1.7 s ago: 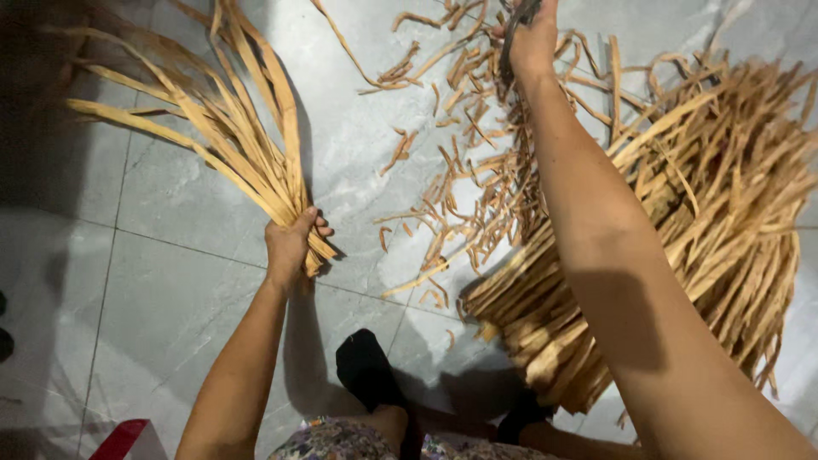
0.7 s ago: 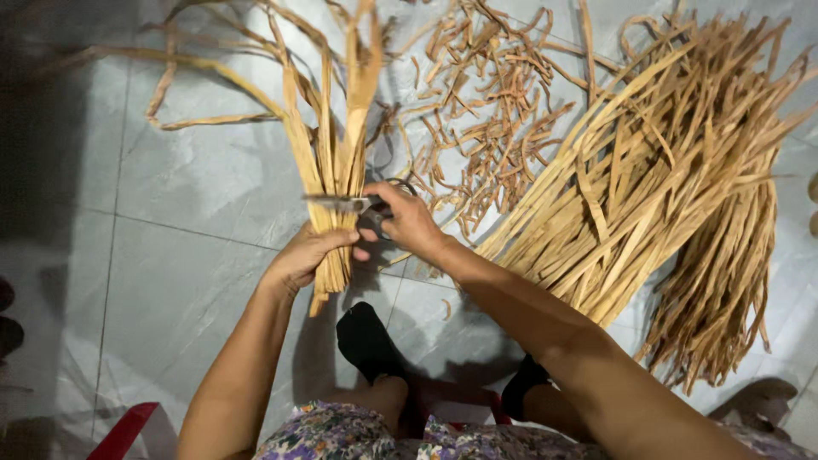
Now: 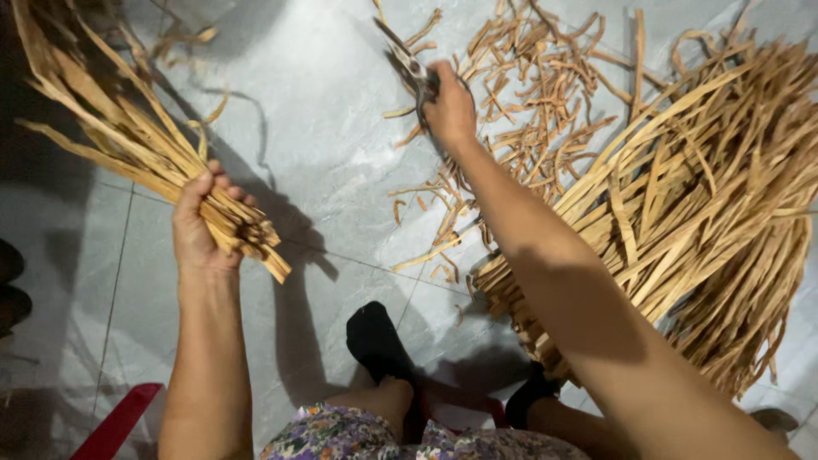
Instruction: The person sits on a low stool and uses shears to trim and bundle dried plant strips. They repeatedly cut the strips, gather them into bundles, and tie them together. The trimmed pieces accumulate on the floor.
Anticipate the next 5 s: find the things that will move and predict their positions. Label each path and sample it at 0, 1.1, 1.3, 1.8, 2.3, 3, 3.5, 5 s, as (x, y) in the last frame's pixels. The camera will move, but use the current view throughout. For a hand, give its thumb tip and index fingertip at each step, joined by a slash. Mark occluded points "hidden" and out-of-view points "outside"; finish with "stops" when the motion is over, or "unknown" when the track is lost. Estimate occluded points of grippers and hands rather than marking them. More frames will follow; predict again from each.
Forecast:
small bundle of dried plant strips: (134, 141) (317, 165) (234, 173) (297, 178) (403, 216) (421, 306) (507, 361) (458, 346)
metal shears: (417, 74) (497, 181) (511, 199) (460, 213) (516, 257) (649, 408) outside (576, 458)
left hand: (208, 175)/(217, 166) (352, 209)/(358, 195) (298, 195)/(294, 177) (346, 245)/(340, 237) (422, 265)/(446, 239) (520, 339)/(518, 251) (573, 326)/(585, 305) (303, 104)/(333, 118)

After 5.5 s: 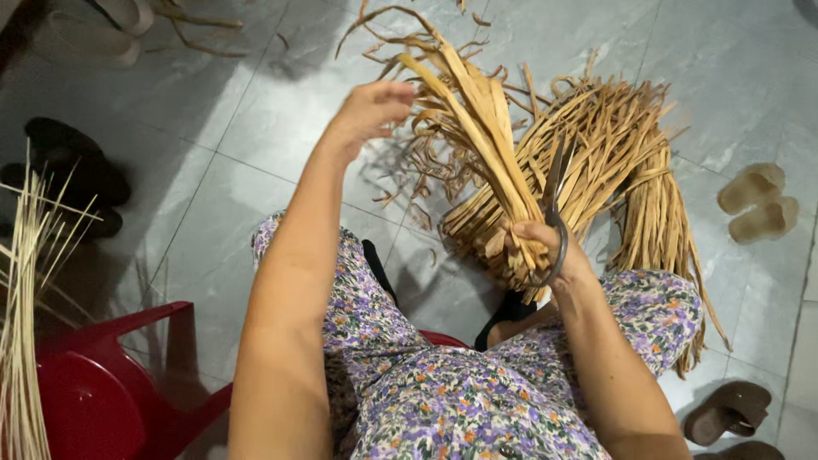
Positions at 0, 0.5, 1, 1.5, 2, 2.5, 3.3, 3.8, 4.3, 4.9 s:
small bundle of dried plant strips: (492, 147) (510, 130) (478, 105) (424, 145) (416, 161) (391, 106) (375, 108) (361, 104) (366, 110) (363, 119)
metal shears: (552, 211) (580, 194) (533, 163) (490, 266) (470, 292) (546, 228) (539, 161) stops
left hand: (402, 109)/(405, 99) (386, 99)/(386, 92) (473, 133)/(494, 157) (409, 63)/(416, 53) (408, 56)/(419, 73) (417, 91)/(414, 109) (407, 114)/(395, 121) (389, 110)/(382, 115) (392, 121)/(379, 129) (382, 141)/(380, 130)
right hand: (518, 227)/(509, 218) (551, 210)/(535, 196) (488, 190)/(496, 173) (460, 278)/(477, 263) (452, 306)/(464, 289) (518, 237)/(528, 203) (514, 174)/(521, 157) (516, 176)/(528, 151) (510, 161)/(513, 157) (518, 179)/(518, 159)

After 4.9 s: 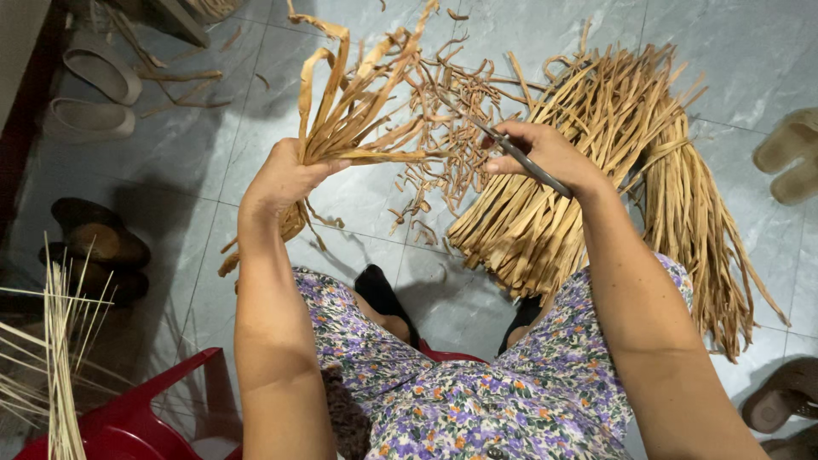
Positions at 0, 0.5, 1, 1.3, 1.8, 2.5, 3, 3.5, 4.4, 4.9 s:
small bundle of dried plant strips: (322, 147) (319, 145) (312, 145) (325, 147) (328, 149) (359, 151) (370, 156) (368, 161) (363, 163) (360, 159)
metal shears: (504, 143) (500, 150) (499, 137) (483, 153) (491, 135) (485, 149) (476, 155) (509, 131) (491, 155) (495, 153)
left hand: (344, 163)/(343, 153) (339, 162)/(335, 154) (335, 156)/(329, 154) (346, 162)/(338, 161) (357, 167)/(346, 171) (380, 168)/(371, 162) (389, 173)/(376, 167) (385, 182)/(362, 196) (378, 180)/(354, 200) (370, 165)/(356, 197)
right hand: (487, 170)/(486, 149) (486, 180)/(489, 158) (479, 161)/(483, 154) (465, 175)/(472, 154) (472, 158)/(477, 149) (465, 175)/(478, 155) (458, 178)/(466, 164) (488, 144)/(489, 129) (483, 175)/(478, 171) (486, 176)/(490, 175)

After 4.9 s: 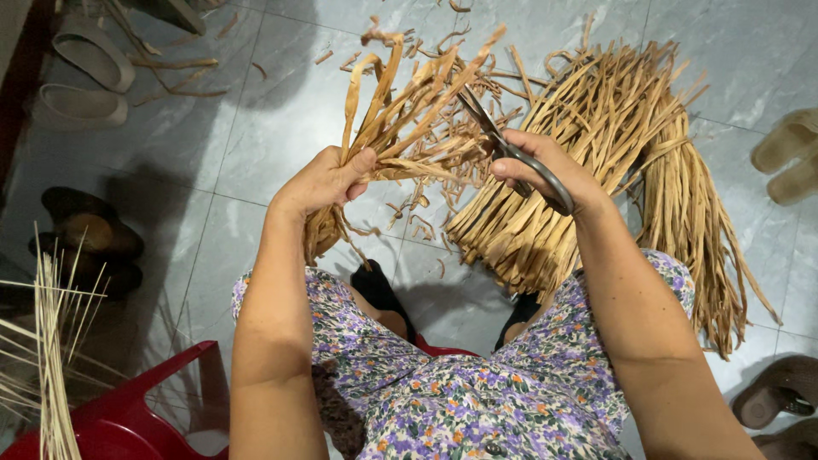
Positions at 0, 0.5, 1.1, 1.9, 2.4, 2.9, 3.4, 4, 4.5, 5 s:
small bundle of dried plant strips: (364, 147) (375, 157) (359, 142) (363, 147) (356, 142) (351, 148) (360, 162) (358, 149) (333, 158) (362, 190)
metal shears: (501, 144) (484, 149) (492, 150) (469, 161) (481, 173) (510, 147) (443, 185) (448, 178) (460, 160) (501, 122)
left hand: (374, 153)/(359, 186) (386, 161)/(365, 194) (366, 136)/(356, 176) (374, 141)/(361, 178) (368, 134)/(356, 172) (363, 138)/(364, 167) (344, 135)/(394, 184) (370, 154)/(382, 164) (326, 171)/(355, 183) (368, 210)/(377, 206)
right hand: (491, 168)/(495, 167) (474, 175)/(481, 170) (476, 167)/(489, 144) (448, 188)/(461, 162) (463, 196)/(478, 168) (484, 169)/(487, 151) (433, 215)/(439, 199) (427, 206)/(437, 183) (451, 174)/(442, 164) (495, 113)/(476, 129)

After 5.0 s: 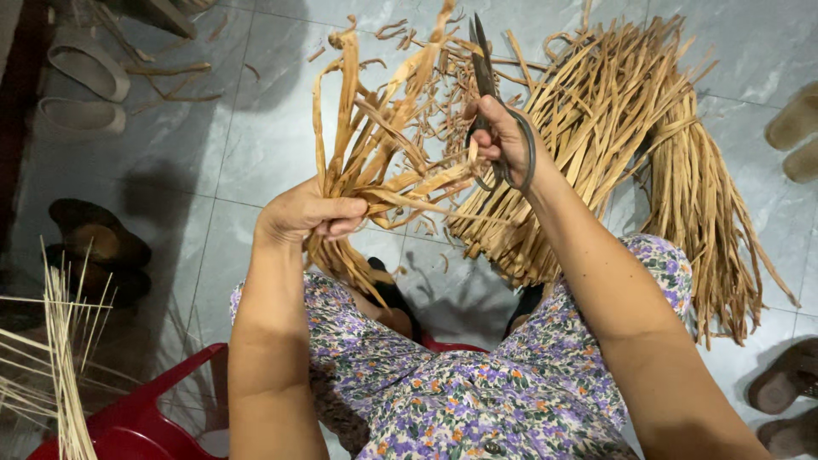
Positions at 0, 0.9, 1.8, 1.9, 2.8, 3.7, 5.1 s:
small bundle of dried plant strips: (351, 185) (337, 188) (307, 167) (307, 168) (372, 205) (324, 137) (362, 133)
metal shears: (491, 105) (519, 136) (489, 124) (475, 147) (525, 93) (560, 79) (477, 132)
left hand: (359, 206)/(368, 201) (354, 184)/(374, 174) (326, 181)/(332, 175) (326, 183)/(334, 178) (377, 232)/(364, 233) (354, 158)/(341, 163) (340, 67)/(362, 86)
right hand: (485, 96)/(466, 114) (500, 162)/(491, 138) (486, 138)/(469, 133) (476, 164)/(453, 154) (492, 120)/(501, 86) (534, 86)/(533, 80) (472, 168)/(471, 146)

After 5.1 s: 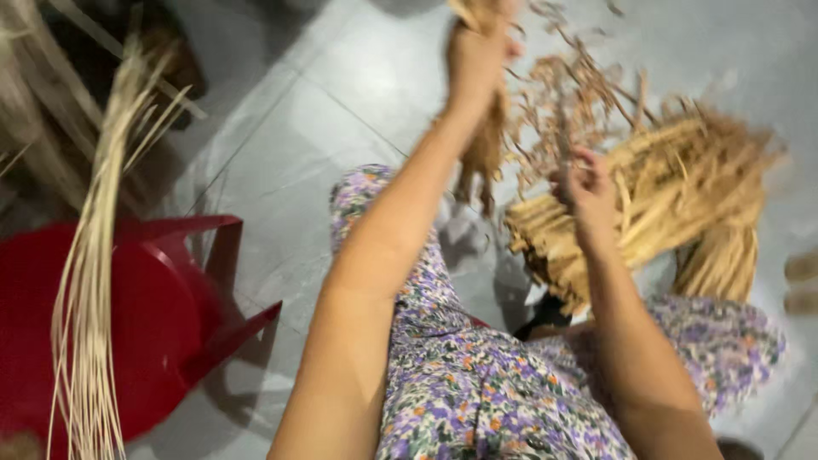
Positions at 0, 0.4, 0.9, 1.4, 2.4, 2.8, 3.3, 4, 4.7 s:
small bundle of dried plant strips: (482, 89) (482, 62) (604, 168) (673, 205) (609, 209) hidden hidden hidden hidden
metal shears: (565, 147) (453, 213) (450, 201) stops
large bundle of dried plant strips: (639, 198) (639, 198) (639, 198) (639, 198) (607, 205) (596, 204) (591, 196) (582, 195) (581, 197)
single dried plant strip: hidden hidden hidden hidden hidden hidden hidden (614, 211) (721, 311)
left hand: (505, 11)/(510, 43) (505, 11)/(505, 32) (687, 99)/(664, 123) (730, 74)/(714, 89) (579, 220)/(556, 192) (574, 239)/(554, 189) (582, 224)/(561, 194) (574, 241)/(549, 194) (573, 239)/(546, 193)
right hand: (559, 178)/(568, 158) (462, 232)/(468, 211) (539, 201)/(576, 161) (618, 230)/(631, 216) (598, 222)/(613, 228) (627, 245)/(626, 248) (598, 213)/(589, 219) (589, 227)/(593, 229) (757, 338)/(752, 332)

